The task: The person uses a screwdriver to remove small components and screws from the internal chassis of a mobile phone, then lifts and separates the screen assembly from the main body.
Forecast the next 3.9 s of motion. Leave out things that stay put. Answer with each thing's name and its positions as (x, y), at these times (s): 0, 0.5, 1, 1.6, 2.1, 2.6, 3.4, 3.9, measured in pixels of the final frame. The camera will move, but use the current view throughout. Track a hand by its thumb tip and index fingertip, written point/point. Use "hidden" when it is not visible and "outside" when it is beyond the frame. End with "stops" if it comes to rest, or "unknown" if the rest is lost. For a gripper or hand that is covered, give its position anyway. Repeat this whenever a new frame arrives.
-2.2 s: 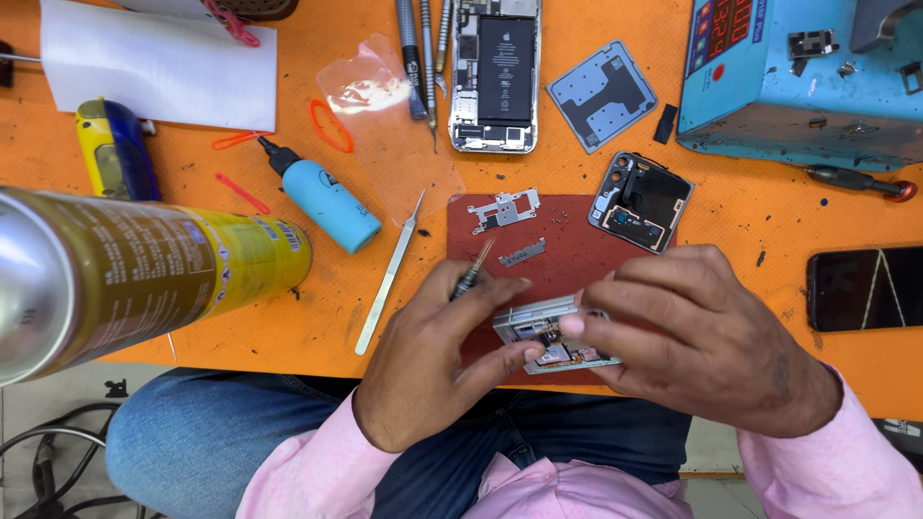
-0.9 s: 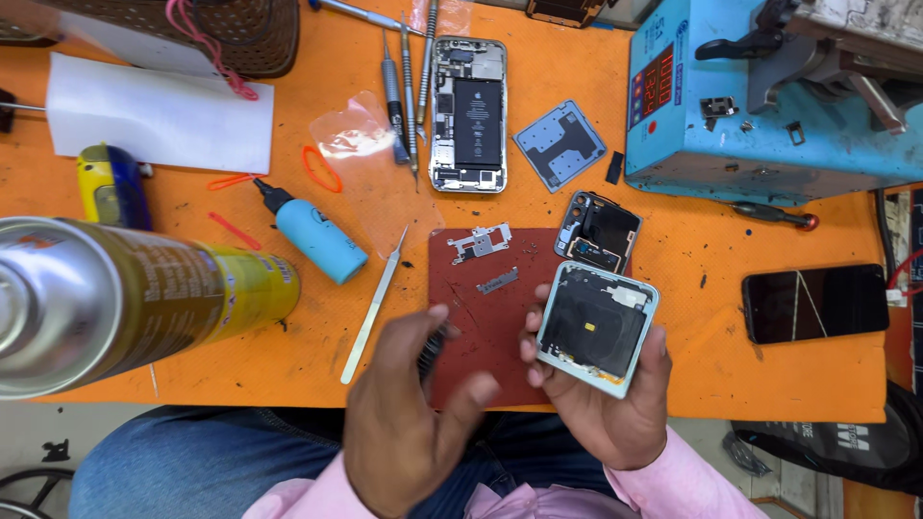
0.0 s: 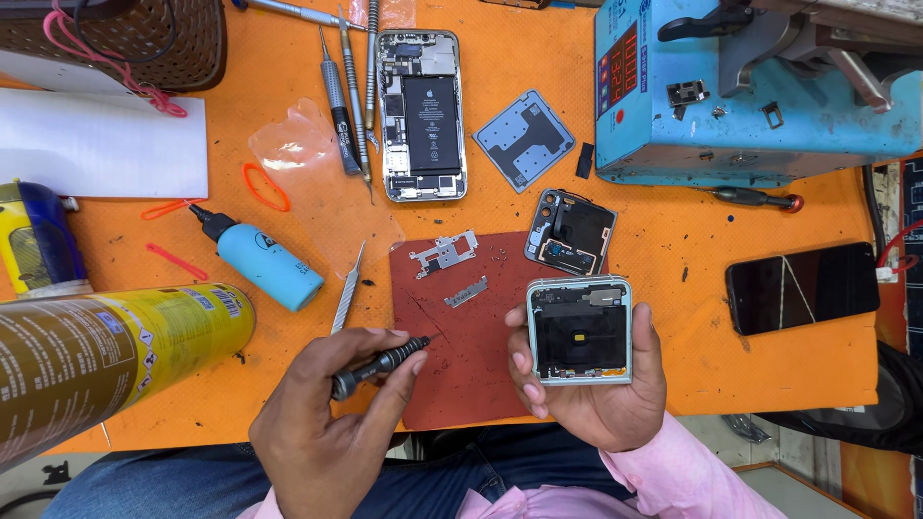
light blue folding phone: (580, 332) (574, 333) (579, 341) (571, 356) (569, 362) (576, 374) (584, 378) (578, 396)
dark precision screwdriver: (382, 363) (396, 350) (379, 348) (436, 369) (435, 363) (450, 374) (468, 371) hidden
left hand: (416, 358)/(367, 329) (425, 353)/(378, 311) (396, 365)/(405, 327) (493, 398)/(477, 345) (479, 383)/(478, 345) (509, 381)/(466, 362) (491, 376)/(475, 359) (518, 403)/(494, 374)
right hand: (655, 301)/(516, 316) (643, 299)/(510, 319) (648, 304)/(515, 324) (646, 333)/(519, 334) (645, 342)/(516, 339) (649, 372)/(556, 344) (661, 399)/(542, 350) (637, 441)/(538, 346)

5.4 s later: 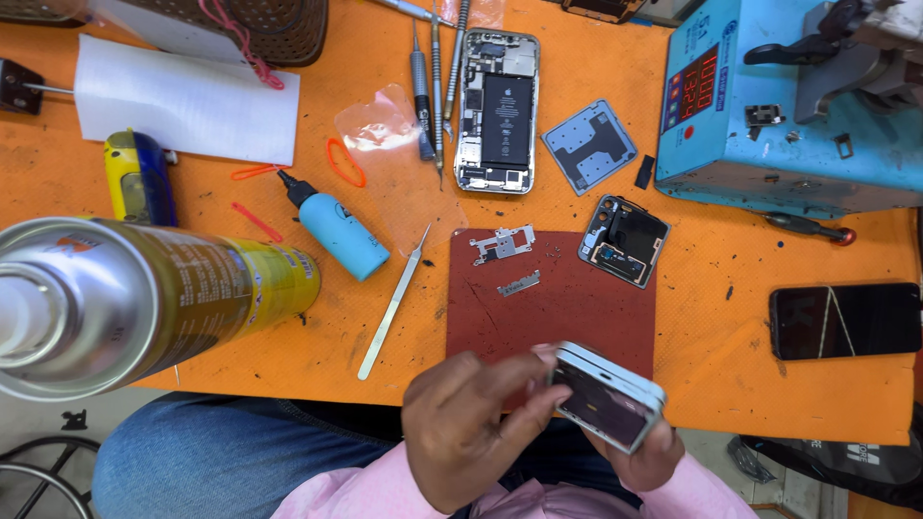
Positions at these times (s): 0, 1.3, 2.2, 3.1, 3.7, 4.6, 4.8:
light blue folding phone: (606, 396) (584, 457) (556, 393) (550, 414) (551, 405) (566, 381) (589, 359)
dark precision screwdriver: hidden (490, 427) (461, 377) (483, 394) (480, 386) (489, 353) (491, 353)
left hand: (566, 395)/(542, 351) (533, 515)/(592, 403) (521, 458)/(533, 329) (538, 474)/(566, 358) (530, 465)/(563, 350) (547, 455)/(535, 291) (516, 358)/(524, 308)
right hand: (668, 421)/(579, 367) (638, 350)/(525, 408) (704, 370)/(642, 313) (571, 391)/(584, 370) (575, 384)/(586, 364) (552, 413)/(597, 332) (572, 390)/(627, 317)

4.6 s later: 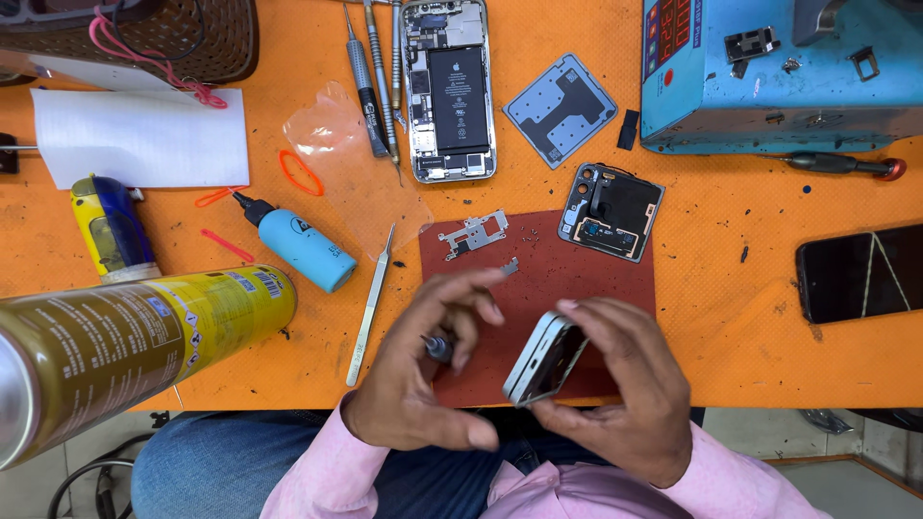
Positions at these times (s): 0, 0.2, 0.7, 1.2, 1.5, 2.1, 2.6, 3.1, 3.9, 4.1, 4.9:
light blue folding phone: (545, 359) (568, 334) (557, 341) (556, 349) (557, 349) (557, 352) (565, 349) (563, 373) (525, 362) stops
dark precision screwdriver: (437, 347) (450, 343) (526, 361) (542, 359) (544, 363) (542, 367) (503, 326) (473, 295) (404, 286) stops
left hand: (503, 447)/(492, 273) (472, 347)/(489, 290) (515, 398)/(518, 356) (521, 400)/(524, 360) (513, 389)/(525, 368) (517, 407)/(525, 372) (500, 408)/(497, 376) (457, 347)/(472, 305) (523, 426)/(535, 308) (524, 420)/(534, 306) (523, 428)/(537, 309)
right hand: (538, 391)/(570, 307) (558, 365)/(601, 287) (540, 358)/(586, 309) (539, 373)/(586, 328) (543, 373)/(608, 355) (543, 374)/(606, 370) (536, 372)/(594, 365) (535, 390)/(602, 382) (533, 396)/(566, 322) (527, 393)/(556, 321) (552, 372)/(548, 345)

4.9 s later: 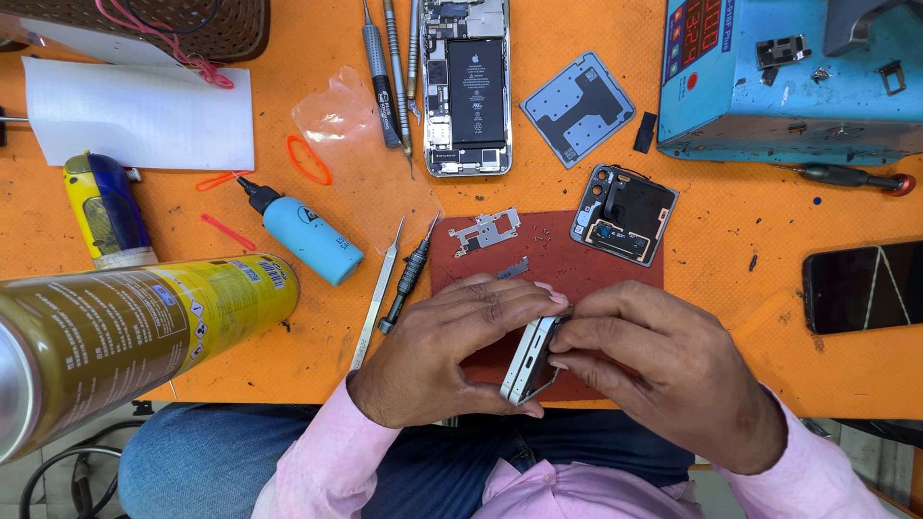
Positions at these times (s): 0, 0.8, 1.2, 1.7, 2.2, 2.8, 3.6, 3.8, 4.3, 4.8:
right hand: (564, 368)/(562, 340) (567, 368)/(567, 339) (563, 366)/(565, 337) (554, 363)/(562, 341) (562, 375)/(559, 348) (553, 367)/(558, 345) (559, 374)/(553, 358) (557, 374)/(555, 359) (561, 385)/(553, 365) (555, 377)/(550, 367)

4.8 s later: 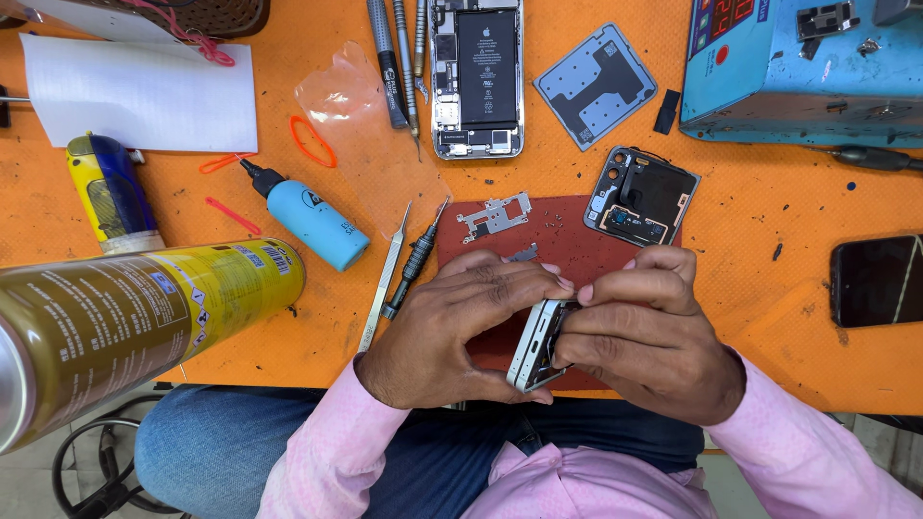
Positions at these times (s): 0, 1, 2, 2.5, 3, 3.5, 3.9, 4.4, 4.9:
right hand: (563, 364)/(558, 354) (566, 383)/(560, 370) (561, 350)/(601, 335) (548, 354)/(591, 329) (564, 351)/(587, 317) (595, 375)/(604, 340) (589, 400)/(617, 359) (601, 408)/(616, 370) (592, 402)/(647, 323)

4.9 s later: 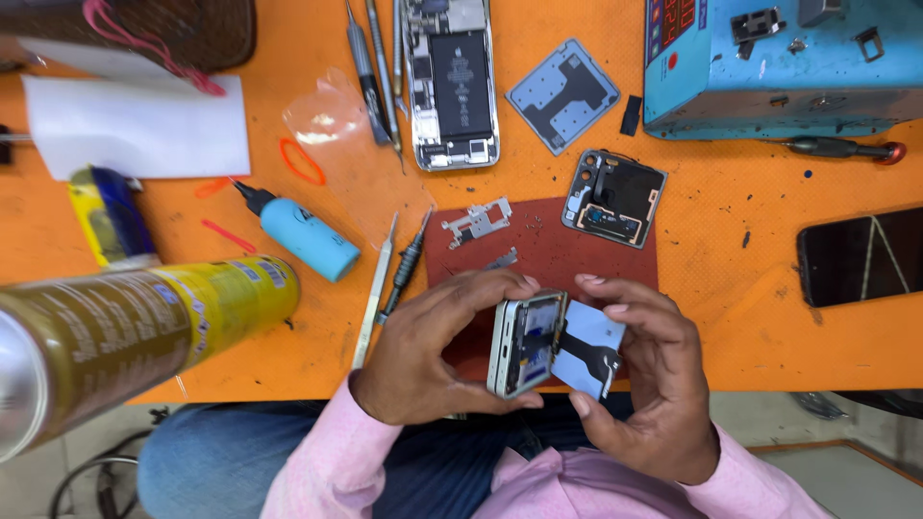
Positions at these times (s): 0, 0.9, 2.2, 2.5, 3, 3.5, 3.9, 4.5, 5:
light blue folding phone: (531, 345) (513, 345) (561, 360) (633, 331) (611, 340) (601, 331) (605, 332) (599, 335) (592, 336)
dark precision screwdriver: (405, 265) (405, 265) (405, 265) (405, 265) (391, 261) (390, 343) (397, 324) (513, 329) (530, 320)
left hand: (532, 406)/(522, 289) (510, 420)/(489, 279) (550, 442)/(503, 289) (530, 415)/(471, 292) (383, 312)/(358, 292) (380, 362)/(348, 348) (422, 327)/(364, 306) (533, 338)/(484, 304) (518, 361)/(516, 320)
right hand: (571, 395)/(615, 316) (524, 410)/(545, 291) (581, 444)/(567, 283) (719, 352)/(592, 267) (676, 288)/(552, 302) (653, 264)/(535, 291) (658, 261)/(530, 297) (645, 262)/(534, 299) (632, 268)/(532, 302)

